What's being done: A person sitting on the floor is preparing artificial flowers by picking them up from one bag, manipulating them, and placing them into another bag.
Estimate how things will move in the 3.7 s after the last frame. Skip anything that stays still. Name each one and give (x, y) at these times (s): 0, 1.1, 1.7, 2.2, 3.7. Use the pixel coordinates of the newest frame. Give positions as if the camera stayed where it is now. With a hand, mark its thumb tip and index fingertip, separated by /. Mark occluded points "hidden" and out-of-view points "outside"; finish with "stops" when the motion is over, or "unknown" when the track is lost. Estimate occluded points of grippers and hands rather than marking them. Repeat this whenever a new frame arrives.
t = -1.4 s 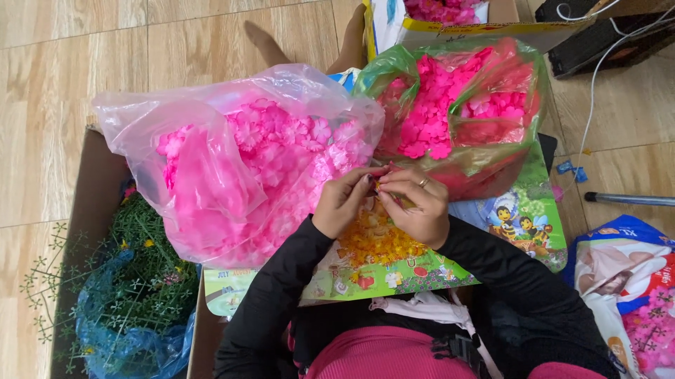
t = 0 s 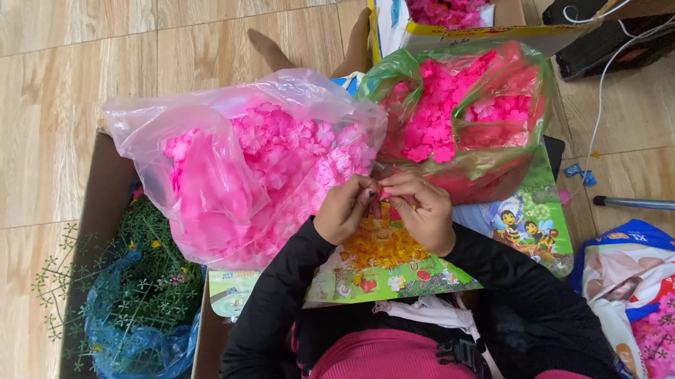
light pink fabric petal: hidden (337, 160) (381, 178) (384, 182) (375, 190)
left hand: (373, 193)/(379, 195) (337, 161)/(336, 166) (373, 181)/(380, 176) (375, 183)/(384, 180) (376, 184)/(382, 173)
right hand: (383, 193)/(381, 190) (380, 195)/(378, 193) (385, 187)/(384, 188) (387, 186)/(385, 171) (379, 195)/(380, 194)

